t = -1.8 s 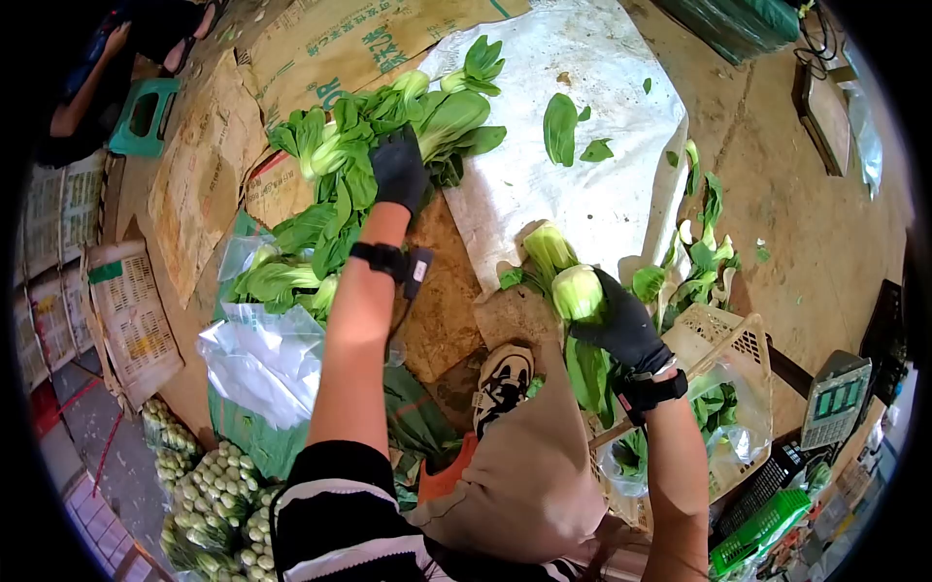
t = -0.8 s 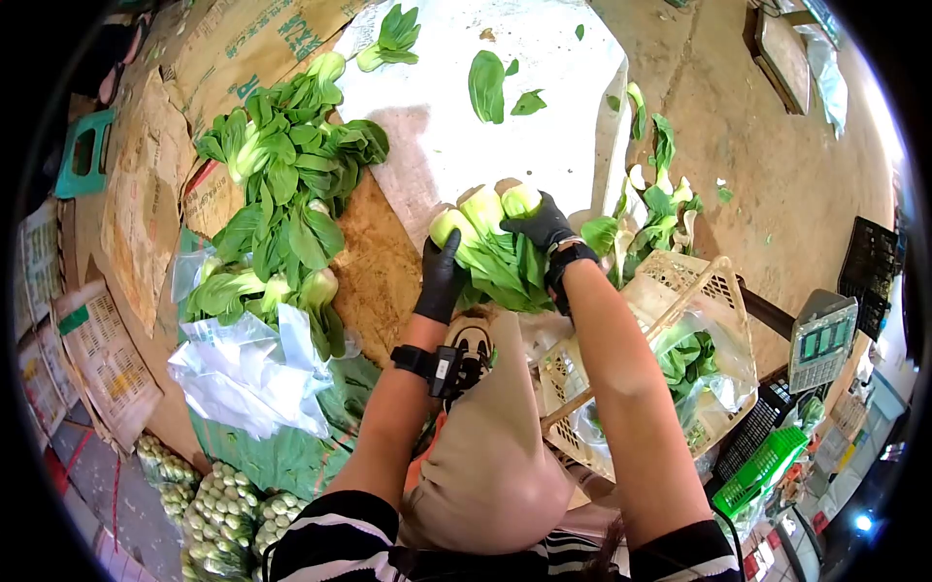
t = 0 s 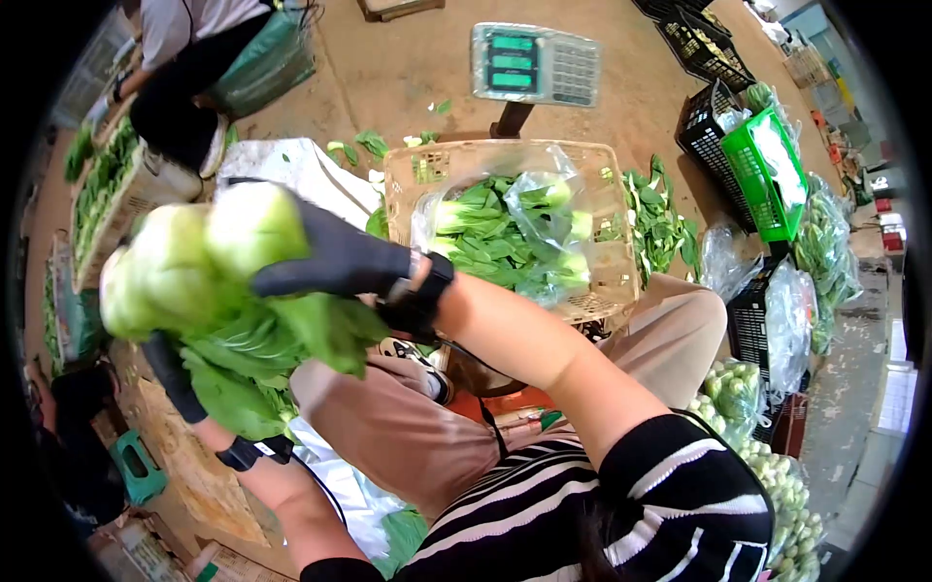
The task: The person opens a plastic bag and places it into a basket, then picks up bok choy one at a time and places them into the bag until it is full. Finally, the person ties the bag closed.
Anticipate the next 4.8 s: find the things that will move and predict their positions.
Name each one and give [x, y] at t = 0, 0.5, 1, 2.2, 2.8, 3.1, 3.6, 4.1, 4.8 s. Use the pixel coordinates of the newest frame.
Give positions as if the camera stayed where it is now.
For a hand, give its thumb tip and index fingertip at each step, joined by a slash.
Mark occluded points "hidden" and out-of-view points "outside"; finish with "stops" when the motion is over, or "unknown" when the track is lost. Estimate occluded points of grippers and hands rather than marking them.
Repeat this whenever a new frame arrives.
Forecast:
clear plastic bag: [502, 230] [502, 230] [502, 230] [540, 232] [538, 229] [563, 219] [554, 224] [518, 232] [492, 241]
bok choy: [277, 262] [509, 269] [568, 250] [557, 261] [557, 261] hidden hidden hidden hidden
bok choy: [186, 332] [489, 234] [603, 182] [561, 194] [561, 194] hidden hidden hidden hidden
bok choy: [216, 291] [512, 255] [596, 210] [567, 231] [567, 231] hidden hidden hidden hidden
left hand: [154, 329]/[164, 291] [518, 214]/[505, 220] [612, 195]/[615, 177] [565, 262]/[576, 204] [570, 259]/[587, 215] [549, 233]/[559, 203] [543, 253]/[531, 213] [464, 309]/[441, 277] [254, 291]/[237, 296]
right hand: [267, 280]/[241, 198] [536, 251]/[503, 250] [592, 244]/[586, 246] [651, 223]/[649, 226] [639, 187]/[636, 186] [668, 155]/[657, 154] [674, 160]/[653, 161] [656, 156]/[642, 147] [486, 273]/[478, 267]

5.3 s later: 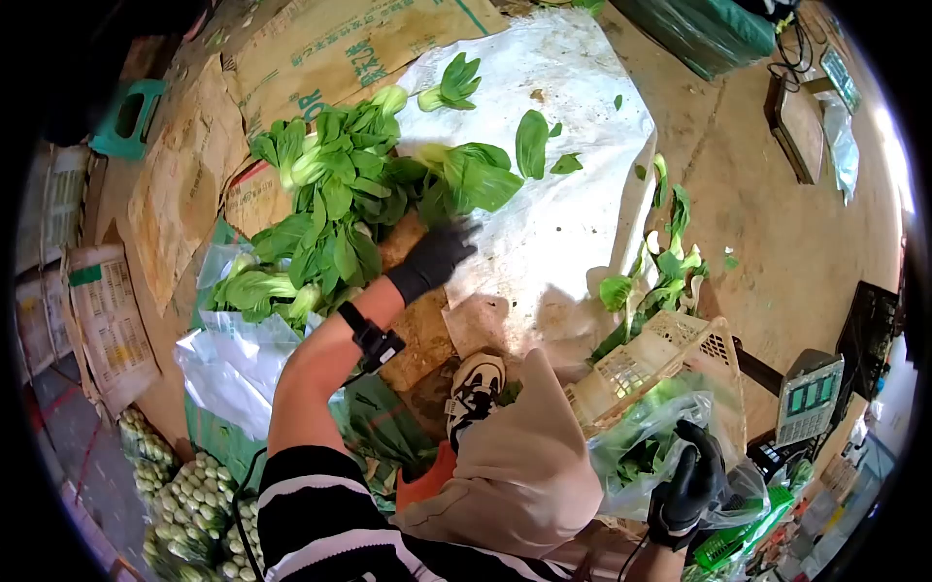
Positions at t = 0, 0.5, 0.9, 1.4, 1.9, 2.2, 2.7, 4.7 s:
bok choy: [469, 175] [469, 175] [469, 175] [469, 175] [469, 175] [469, 175] [480, 190] outside
small bok choy: [451, 84] [451, 86] [453, 125] [560, 318] [620, 327] [609, 289] [595, 284] [745, 556]
bok choy: hidden hidden [496, 137] [496, 137] [518, 146] [538, 324] [522, 317] [718, 577]
left hand: [460, 244]/[469, 231] [435, 113]/[423, 87] [453, 147]/[436, 135] [501, 215]/[511, 215] [514, 155]/[489, 122] [549, 297]/[554, 263] [460, 151]/[431, 168] [730, 558]/[743, 562]
right hand: [686, 442]/[687, 426] [683, 432]/[685, 416] [657, 410]/[659, 384] [544, 337]/[556, 284] [604, 328]/[620, 296] [598, 288]/[620, 269] [582, 282]/[603, 266] [761, 568]/[793, 529]

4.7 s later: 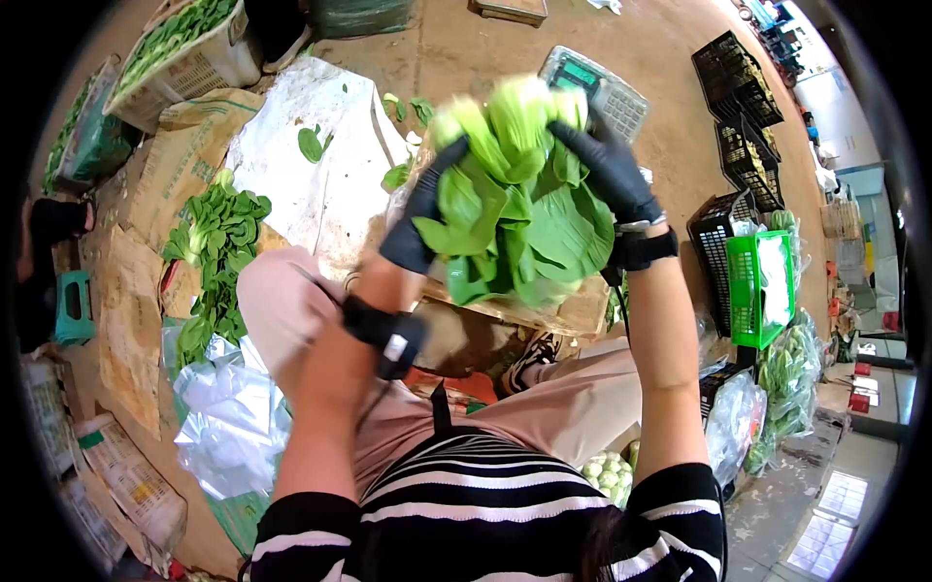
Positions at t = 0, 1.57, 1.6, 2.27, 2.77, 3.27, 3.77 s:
clear plastic bag: [506, 231] [506, 231] [509, 228] [505, 230] [498, 223] [489, 208] [489, 211]
bok choy: [466, 189] [475, 236] [475, 236] [475, 236] hidden hidden hidden
small bok choy: [568, 160] [521, 185] [517, 190] [496, 232] [480, 219] [467, 205] [461, 204]
bok choy: [521, 175] [475, 209] [475, 209] [475, 209] hidden hidden hidden
left hand: [449, 136]/[493, 133] [477, 246]/[462, 247] [474, 244]/[460, 248] [454, 297]/[442, 297] [422, 197]/[416, 161] [409, 156]/[417, 145] [428, 167]/[427, 164]
right hand: [552, 125]/[565, 97] [535, 193]/[537, 167] [534, 196]/[535, 170] [495, 221]/[496, 220] [475, 215]/[477, 218] [468, 217]/[478, 188] [465, 194]/[469, 172]

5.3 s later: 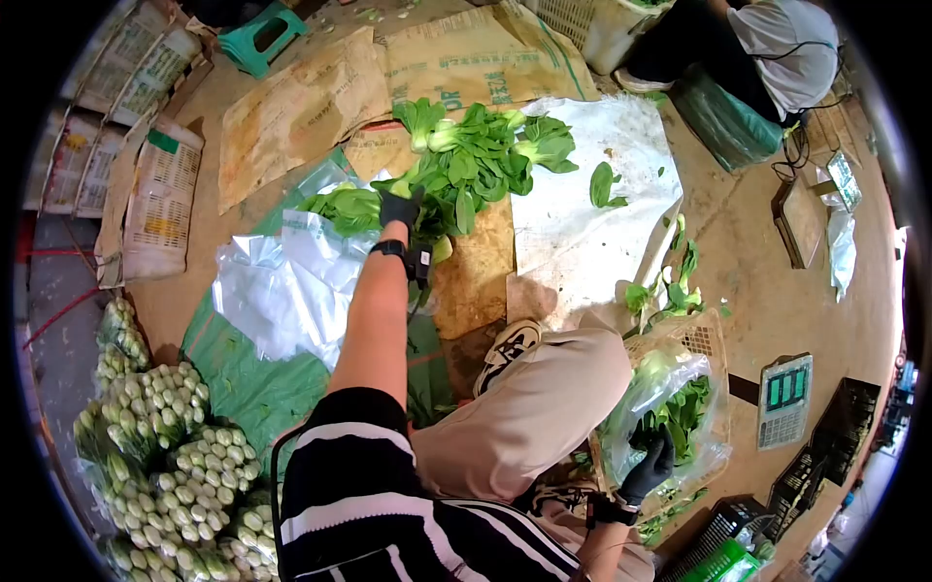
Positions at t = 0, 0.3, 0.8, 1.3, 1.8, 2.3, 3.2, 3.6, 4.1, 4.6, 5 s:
clear plastic bag: [663, 415] [663, 415] [663, 415] [663, 415] [663, 415] [663, 415] [663, 415] [663, 415] [663, 415] [706, 522] [712, 528]
large bok choy: [415, 218] [408, 230] [464, 327] [605, 451] [595, 465] [585, 463] [737, 454] [663, 413] [665, 416] [691, 482] hidden
pair of bok choy: hidden hidden [373, 247] [373, 247] [401, 252] [421, 263] [459, 316] [413, 332] [463, 269] [720, 475] [709, 474]
left hand: [421, 189]/[385, 179] [418, 243]/[404, 229] [445, 283]/[484, 262] [352, 363]/[355, 348] [401, 249]/[394, 241] [437, 288]/[435, 259] [456, 326]/[453, 291] [388, 298]/[399, 297] [412, 244]/[442, 230] [710, 437]/[719, 412] [703, 457]/[719, 437]
right hand: [660, 435]/[663, 425] [682, 323]/[680, 309] [540, 267]/[572, 221] [590, 476]/[619, 451] [559, 525]/[595, 499] [562, 522]/[596, 498] [718, 446]/[747, 418] [617, 398]/[628, 384] [621, 404]/[639, 378] [726, 496]/[718, 494] [714, 520]/[715, 506]

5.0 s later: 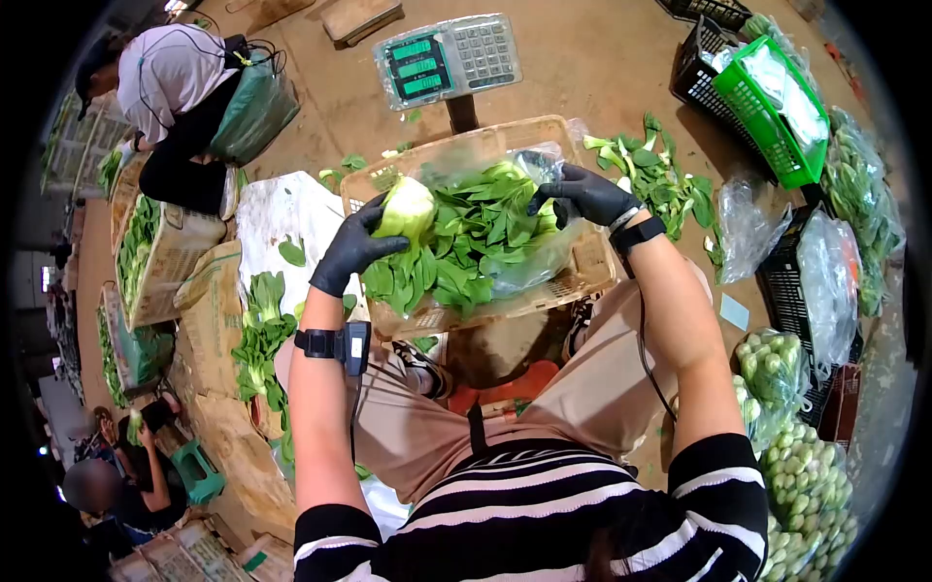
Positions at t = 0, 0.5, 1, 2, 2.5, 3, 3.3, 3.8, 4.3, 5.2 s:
clear plastic bag: [488, 226] [488, 213] [490, 229] [400, 268] [456, 229] [462, 224] stops
pair of bok choy: [411, 240] [465, 239] [460, 230] hidden hidden hidden hidden hidden hidden hidden
bok choy: [324, 307] [324, 307] [324, 307] [324, 307] [324, 307] [327, 303] [312, 293] [304, 285] [337, 294] [340, 279]
bok choy: [266, 295] [266, 295] [266, 295] [266, 295] [266, 295] [266, 295] [266, 295] [282, 277] [300, 294] [335, 301]
bok choy: hidden hidden hidden hidden [254, 330] [254, 330] [254, 330] [254, 330] [251, 323] [353, 317]
left hand: [407, 239]/[405, 204] [474, 258]/[484, 229] [449, 235]/[443, 195] [297, 266]/[299, 217] [249, 353]/[253, 339] [308, 300]/[291, 322] [294, 290]/[294, 283] [285, 292]/[271, 284] [249, 310]/[228, 324] [336, 315]/[336, 311]
right hand: [544, 181]/[531, 176] [561, 150]/[538, 145] [559, 131]/[540, 136] [443, 252]/[440, 233] [457, 243]/[457, 236] [254, 222]/[253, 216] [284, 293]/[291, 283] [282, 297]/[279, 283] [314, 307]/[317, 292] [325, 299]/[327, 271]

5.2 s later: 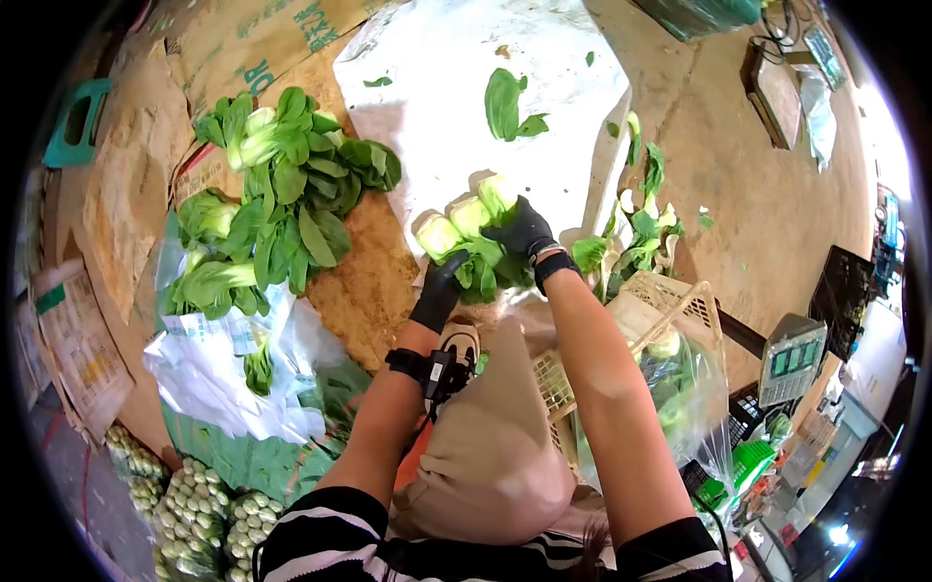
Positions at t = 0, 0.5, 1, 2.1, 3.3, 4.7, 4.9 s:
clear plastic bag: [670, 407] [670, 407] [670, 407] [670, 407] [670, 407] [659, 438] [674, 503]
bok choy: [507, 218] hidden outside [639, 496] [686, 412] [694, 450] [694, 450]
bok choy: [482, 240] [680, 404] [574, 570] [612, 493] [643, 417] [659, 444] [659, 444]
bok choy: [453, 252] [377, 242] [515, 505] [585, 472] [605, 410] [634, 469] [634, 469]
left hand: [461, 251]/[460, 239] [404, 335]/[470, 279] [525, 535]/[541, 521] [598, 483]/[619, 481] [621, 426]/[621, 408] [631, 421]/[630, 402] [700, 481]/[697, 480]
right hand: [482, 229]/[515, 196] [807, 536]/[876, 368] outside/[638, 565] [655, 468]/[652, 438] [682, 389]/[694, 371] [605, 438]/[665, 397] [611, 428]/[671, 393]

